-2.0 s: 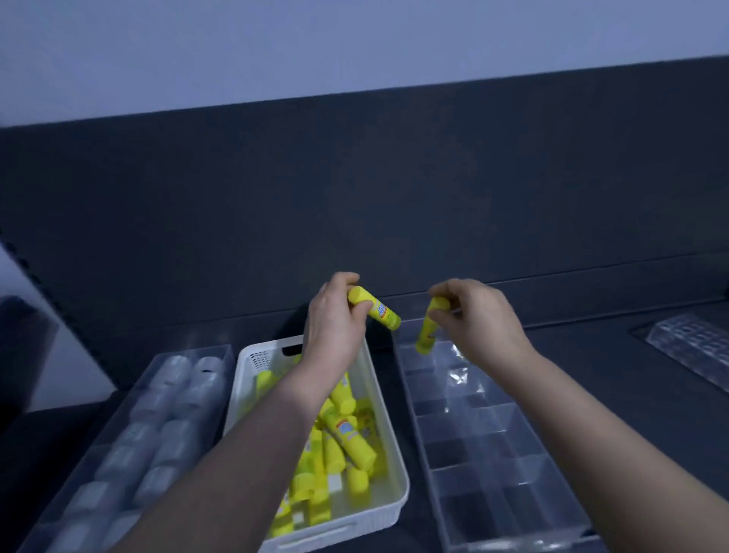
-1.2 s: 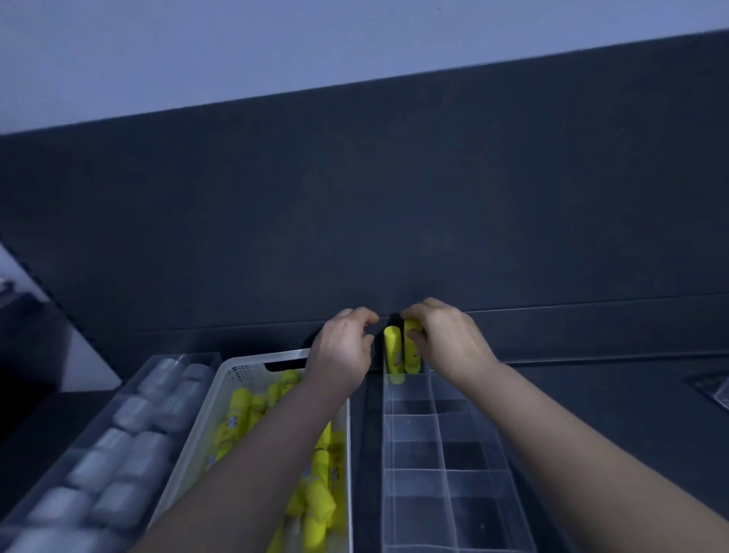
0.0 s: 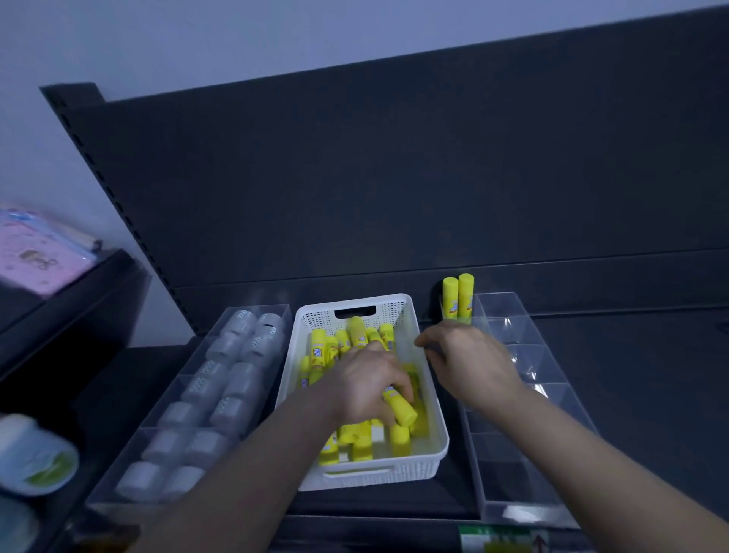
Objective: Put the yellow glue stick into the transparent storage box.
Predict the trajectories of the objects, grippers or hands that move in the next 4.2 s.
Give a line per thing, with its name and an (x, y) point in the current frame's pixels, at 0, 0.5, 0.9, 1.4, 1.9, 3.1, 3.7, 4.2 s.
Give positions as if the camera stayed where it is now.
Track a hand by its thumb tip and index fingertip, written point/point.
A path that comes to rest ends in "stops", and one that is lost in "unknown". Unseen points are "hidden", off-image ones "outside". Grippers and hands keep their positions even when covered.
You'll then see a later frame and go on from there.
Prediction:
yellow glue stick: (398, 406) (339, 320) (359, 303) (496, 276) (490, 298) (485, 291) stops
yellow glue stick: hidden (380, 333) (401, 311) (543, 281) (528, 281) (502, 295) stops
yellow glue stick: hidden hidden hidden hidden hidden hidden (370, 340) (323, 320)
left hand: (399, 419)/(414, 392) (342, 318)/(340, 294) (361, 286)/(357, 258) (499, 264)/(500, 245) (496, 278)/(492, 262) (341, 333)/(348, 324) (372, 340)/(355, 329) (306, 312)/(303, 301)
right hand: (431, 338)/(413, 334) (382, 365)/(384, 348) (409, 304)/(407, 285) (558, 262)/(548, 243) (540, 259)/(528, 241) (414, 336)/(405, 325) (412, 348)/(407, 337) (359, 368)/(351, 357)

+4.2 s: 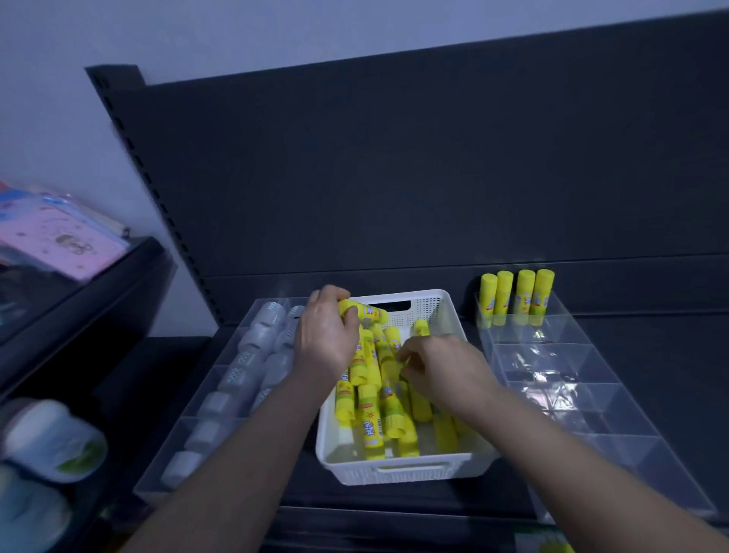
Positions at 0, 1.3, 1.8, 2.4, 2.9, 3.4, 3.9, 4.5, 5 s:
yellow glue stick: (364, 312) (501, 320) (496, 317) stops
yellow glue stick: (406, 363) (549, 303) (518, 320) stops
yellow glue stick: hidden hidden hidden hidden hidden (363, 325) (329, 319) (339, 310) (385, 299)
yellow glue stick: hidden hidden hidden hidden hidden hidden (370, 349) (367, 349) (435, 319)
left hand: (349, 304)/(345, 293) (506, 297)/(512, 288) (454, 285)/(462, 273) (371, 319)/(378, 308) (330, 321)/(337, 311) (360, 314)/(346, 306) (321, 298)/(324, 283) (329, 287)/(332, 268) (381, 268)/(382, 256)
right hand: (406, 362)/(395, 350) (552, 291)/(547, 271) (526, 306)/(516, 286) (456, 340)/(441, 331) (426, 337)/(414, 325) (420, 327)/(411, 316) (371, 339)/(360, 345) (374, 352)/(353, 335) (443, 308)/(435, 287)

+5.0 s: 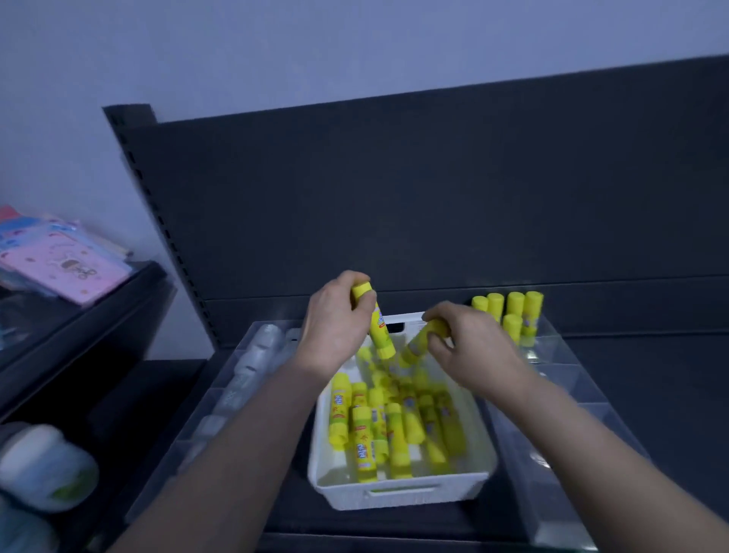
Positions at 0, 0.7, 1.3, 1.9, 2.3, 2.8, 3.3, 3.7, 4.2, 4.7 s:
yellow glue stick: (375, 322) (538, 336) (526, 334) stops
yellow glue stick: (423, 341) (590, 328) (547, 341) stops
yellow glue stick: hidden hidden hidden hidden hidden (371, 347) (346, 347) (424, 316) (500, 372) (495, 367)
yellow glue stick: hidden hidden hidden hidden hidden hidden (381, 352) (485, 313) (538, 346) (516, 372)
left hand: (369, 292)/(370, 280) (544, 313)/(542, 299) (482, 301)/(481, 286) (368, 353)/(377, 342) (366, 354)/(356, 353) (369, 343)/(357, 324) (345, 332)/(341, 314) (421, 297)/(421, 280) (499, 351)/(509, 335) (424, 327)/(435, 311)
right hand: (429, 330)/(422, 310) (611, 305)/(588, 287) (555, 321)/(536, 290) (447, 366)/(430, 354) (448, 378)/(435, 358) (426, 351)/(411, 334) (374, 358)/(385, 336) (480, 298)/(474, 278) (551, 332)/(545, 308) (528, 364)/(514, 334)

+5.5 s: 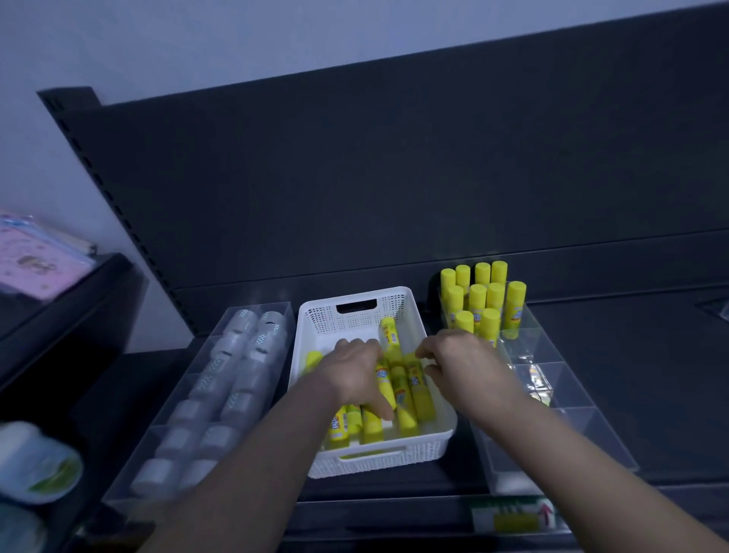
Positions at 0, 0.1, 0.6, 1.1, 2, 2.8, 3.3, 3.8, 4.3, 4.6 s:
yellow glue stick: (385, 388) (387, 390) (351, 322) (329, 324) (326, 319) (455, 275) (518, 326) (514, 336) stops
yellow glue stick: hidden hidden hidden (352, 407) (347, 386) (498, 326) (563, 318) (533, 336) stops
left hand: (389, 416)/(377, 360) (391, 422)/(380, 361) (340, 317)/(341, 308) (311, 315)/(314, 299) (305, 308)/(310, 291) (448, 251)/(454, 228) (528, 299)/(527, 282) (477, 279)/(479, 266) (367, 336)/(369, 322) (403, 414)/(395, 374)
right hand: (432, 359)/(412, 346) (433, 359)/(413, 346) (396, 367)/(383, 355) (338, 404)/(353, 376) (338, 419)/(349, 378) (510, 299)/(497, 282) (587, 295)/(562, 277) (544, 315)/(520, 284) (444, 346)/(424, 334) (430, 370)/(414, 354)

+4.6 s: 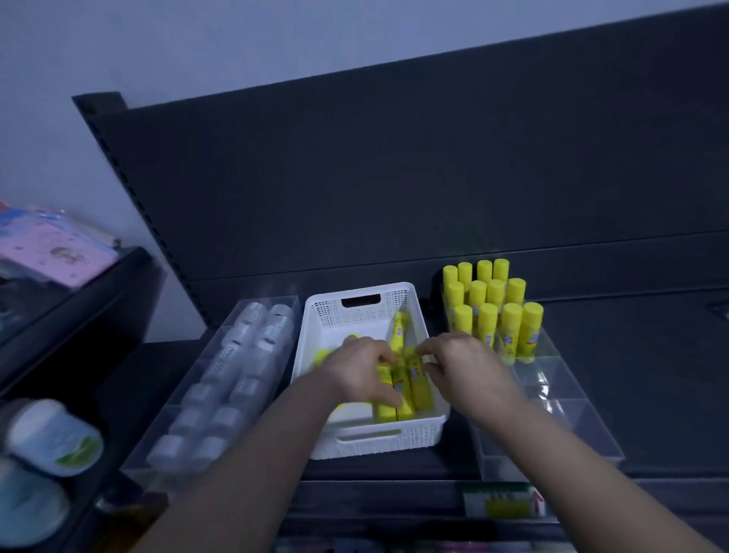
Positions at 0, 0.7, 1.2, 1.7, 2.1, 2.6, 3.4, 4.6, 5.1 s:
yellow glue stick: (399, 333) (399, 333) (400, 321) (373, 307) (343, 307) (330, 304) (325, 312) (359, 292) (475, 363)
yellow glue stick: hidden hidden hidden hidden hidden (371, 333) (370, 349) (403, 310) (512, 327)
left hand: (400, 402)/(394, 365) (395, 399)/(403, 357) (399, 329)/(386, 325) (357, 291)/(345, 282) (330, 294)/(323, 282) (320, 294)/(314, 281) (313, 298)/(309, 285) (348, 268)/(349, 254) (475, 340)/(486, 330)
right hand: (426, 360)/(412, 345) (439, 364)/(413, 351) (429, 339)/(415, 327) (404, 344)/(388, 326) (372, 384)/(369, 357) (359, 358)/(361, 337) (353, 366)/(363, 335) (396, 313)/(394, 271) (508, 316)/(507, 287)

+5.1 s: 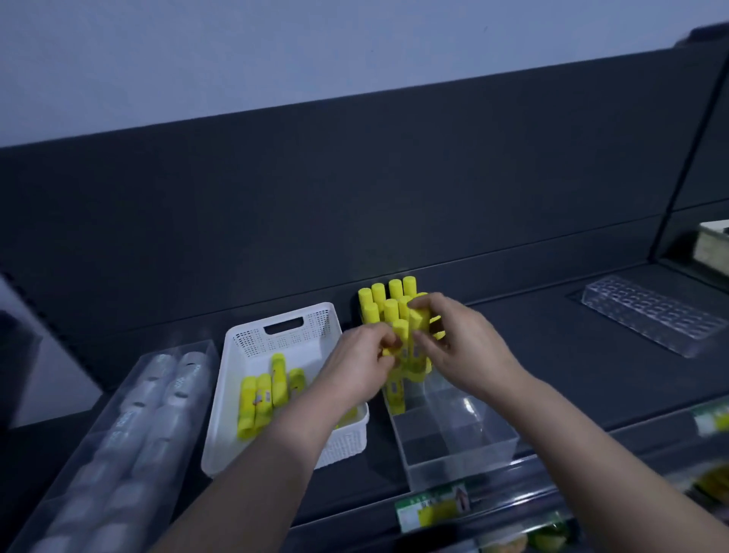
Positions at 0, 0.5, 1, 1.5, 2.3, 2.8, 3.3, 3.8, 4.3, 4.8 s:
yellow glue stick: (418, 339) (413, 375) stops
yellow glue stick: hidden hidden (293, 401) (294, 380) (241, 333) (407, 306) (439, 366) stops
yellow glue stick: hidden hidden (322, 403) (322, 403) (295, 372) (464, 317) (482, 336) (461, 370) stops
left hand: (390, 356)/(399, 345) (342, 333)/(354, 325) (278, 380)/(284, 374) (297, 381)/(273, 374) (221, 331)/(222, 314) (389, 294)/(390, 276) (443, 336)/(442, 321) (413, 329)/(414, 313) (262, 369)/(278, 355) (256, 377)/(269, 359)
right hand: (412, 329)/(408, 303) (411, 367)/(399, 340) (332, 354)/(316, 332) (327, 365)/(311, 345) (294, 354)/(292, 334) (470, 299)/(464, 274) (488, 318)/(475, 294) (465, 354)/(444, 332) (355, 363)/(334, 349) (329, 394)/(325, 386)

